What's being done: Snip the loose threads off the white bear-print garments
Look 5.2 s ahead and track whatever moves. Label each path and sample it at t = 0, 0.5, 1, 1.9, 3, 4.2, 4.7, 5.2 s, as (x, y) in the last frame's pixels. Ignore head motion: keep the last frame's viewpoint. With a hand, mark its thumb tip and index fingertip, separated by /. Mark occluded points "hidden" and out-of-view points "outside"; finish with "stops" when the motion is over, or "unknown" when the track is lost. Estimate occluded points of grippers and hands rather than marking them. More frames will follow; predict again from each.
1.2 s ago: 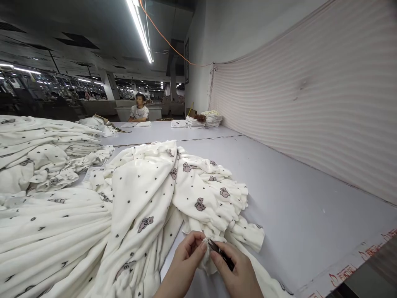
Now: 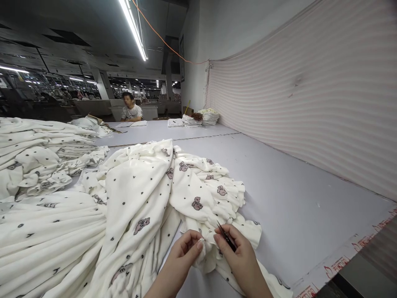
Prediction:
black thread snips: (227, 238) (220, 248) (224, 222) (234, 222) (205, 235) (209, 229) (281, 249) (267, 277)
white bear-print garment: (193, 195) (193, 195) (193, 195) (193, 201) (182, 206) (159, 207) (157, 229) (154, 257)
left hand: (204, 239)/(204, 243) (204, 240)/(205, 245) (191, 229)/(193, 230) (193, 233)/(195, 234) (195, 231)/(198, 235) (139, 194)/(140, 197) unknown
right hand: (216, 234)/(215, 237) (209, 244)/(205, 246) (220, 222)/(218, 216) (224, 217)/(225, 223) (198, 229)/(197, 233) (203, 231)/(205, 220) (270, 244)/(281, 269) (275, 285)/(258, 246)

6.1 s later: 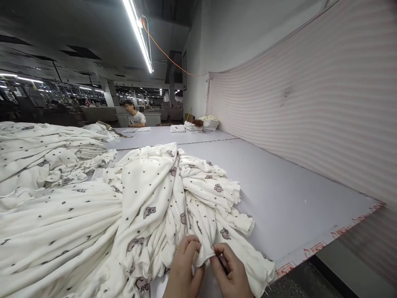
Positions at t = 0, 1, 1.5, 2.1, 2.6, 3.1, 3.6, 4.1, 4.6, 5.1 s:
black thread snips: (222, 261) (213, 248) (218, 253) (215, 251) (220, 253) (224, 251) (230, 261) (238, 251) (240, 239) (230, 213)
white bear-print garment: (202, 228) (197, 223) (197, 222) (198, 223) (198, 223) (199, 223) (201, 231) (172, 219) (176, 217) hidden
left hand: (198, 263)/(202, 256) (201, 244)/(204, 249) (199, 237)/(202, 239) (203, 241)/(208, 243) (205, 242)/(210, 242) (208, 242)/(213, 244) (196, 249)/(193, 256) (160, 204)/(164, 198) (205, 242)/(204, 240) (188, 253)/(185, 260)
right hand: (211, 255)/(209, 258) (206, 246)/(202, 246) (209, 251)/(208, 239) (207, 249)/(205, 242) (211, 249)/(208, 247) (216, 247)/(214, 237) (222, 257)/(222, 268) (233, 242)/(226, 240) (236, 233)/(231, 230) (228, 215)/(227, 203)

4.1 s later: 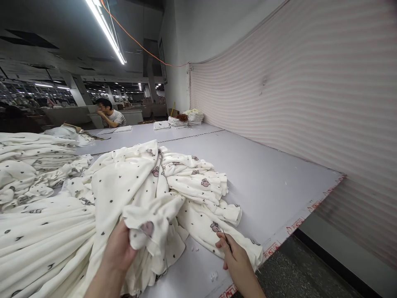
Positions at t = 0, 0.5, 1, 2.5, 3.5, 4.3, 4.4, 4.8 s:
black thread snips: (227, 243) (229, 231) (219, 206) (215, 201) (206, 218) (206, 223) (204, 220) (203, 218)
white bear-print garment: hidden (194, 189) (196, 189) (191, 188) (176, 191) stops
left hand: (140, 211)/(145, 203) (193, 241)/(193, 239) (177, 255)/(174, 263) (209, 216)/(197, 204) (183, 218)/(188, 215) (190, 213)/(190, 220) (191, 212)/(191, 218) (190, 208)/(190, 216)
right hand: (222, 236)/(216, 234) (224, 226)/(220, 223) (217, 208)/(214, 197) (209, 198)/(205, 202) (197, 218)/(195, 213) (199, 221)/(197, 217) (199, 218)/(196, 216) (198, 217)/(196, 212)

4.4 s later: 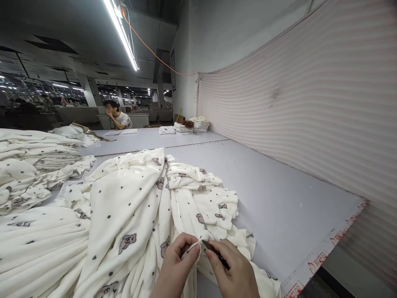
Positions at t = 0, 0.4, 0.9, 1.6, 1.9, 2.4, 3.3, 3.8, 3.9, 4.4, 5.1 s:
black thread snips: (216, 253) (214, 249) (214, 248) (211, 250) (217, 251) (214, 251) (217, 244) (230, 234) (226, 223) (228, 222) (213, 234)
white bear-print garment: (189, 217) (187, 216) (188, 216) (189, 217) (187, 217) (191, 217) (197, 212) (195, 212) (185, 213) hidden hidden
white bear-print garment: hidden hidden hidden hidden hidden hidden (216, 204) (216, 204) (216, 204) (202, 211) (194, 210)
left hand: (201, 241)/(200, 248) (200, 237)/(199, 246) (201, 239)/(201, 246) (202, 246)/(201, 239) (196, 235)/(196, 243) (202, 238)/(203, 246) (210, 229)/(211, 232) (195, 218)/(195, 222) (174, 204)/(172, 203) (211, 238)/(209, 226) (201, 221)/(205, 225)
right hand: (210, 250)/(206, 245) (209, 247)/(205, 240) (209, 244)/(204, 238) (204, 244)/(199, 243) (205, 246)/(203, 242) (206, 246)/(201, 249) (215, 244)/(210, 235) (225, 234)/(222, 222) (230, 229)/(225, 221) (223, 216)/(219, 221) (210, 230)/(205, 228)

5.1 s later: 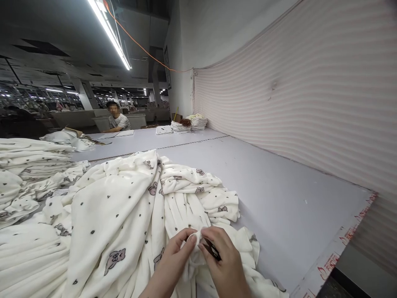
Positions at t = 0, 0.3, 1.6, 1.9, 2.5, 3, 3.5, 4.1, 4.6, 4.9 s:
black thread snips: (211, 248) (207, 249) (216, 248) (254, 247) (253, 245) (237, 271) (229, 274) (212, 259) (220, 256) (221, 262)
white bear-print garment: (189, 219) (185, 220) (186, 223) (145, 221) (172, 222) hidden hidden hidden hidden hidden
white bear-print garment: hidden hidden hidden (221, 251) (220, 244) (210, 239) (209, 240) (207, 233) (206, 238) (206, 239)
left hand: (196, 233)/(201, 236) (198, 242)/(200, 251) (203, 244)/(206, 247) (135, 206)/(141, 205) (202, 256)/(203, 251) (198, 260)/(199, 263) (199, 260)/(202, 262) (205, 249)/(207, 261) (203, 248)/(202, 254) (204, 253)/(204, 258)
right hand: (207, 243)/(202, 240) (201, 246)/(200, 248) (209, 242)/(205, 251) (255, 254)/(245, 235) (238, 240)/(235, 239) (224, 264)/(220, 258) (218, 274)/(215, 253) (206, 257)/(204, 257) (209, 250)/(209, 253) (210, 258)/(205, 258)

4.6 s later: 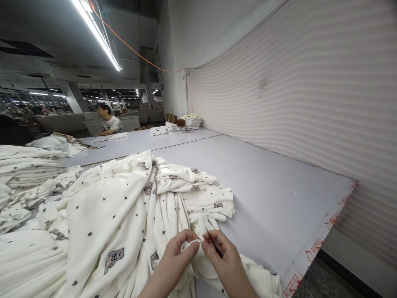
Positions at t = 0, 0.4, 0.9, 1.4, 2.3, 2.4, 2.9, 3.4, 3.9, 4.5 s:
black thread snips: (215, 245) (215, 251) (278, 272) (280, 270) outside outside outside (263, 290) (251, 297) outside
white bear-print garment: (201, 230) (201, 232) (131, 236) (165, 230) hidden hidden hidden hidden hidden hidden
white bear-print garment: (257, 277) (257, 277) (231, 269) (244, 278) (232, 278) (231, 276) (229, 276) (230, 278) (218, 266) (215, 262)
left hand: (198, 240)/(198, 245) (200, 244)/(199, 249) (118, 223)/(127, 214) (171, 259)/(167, 267) outside outside outside outside outside/(239, 294) (234, 285)/(232, 287)
right hand: (204, 241)/(205, 243) (205, 248)/(201, 248) (266, 269)/(259, 258) (269, 265)/(270, 274) outside/(264, 287) outside/(258, 292) outside (254, 287)/(253, 293) (239, 290)/(236, 295) outside/(237, 285)

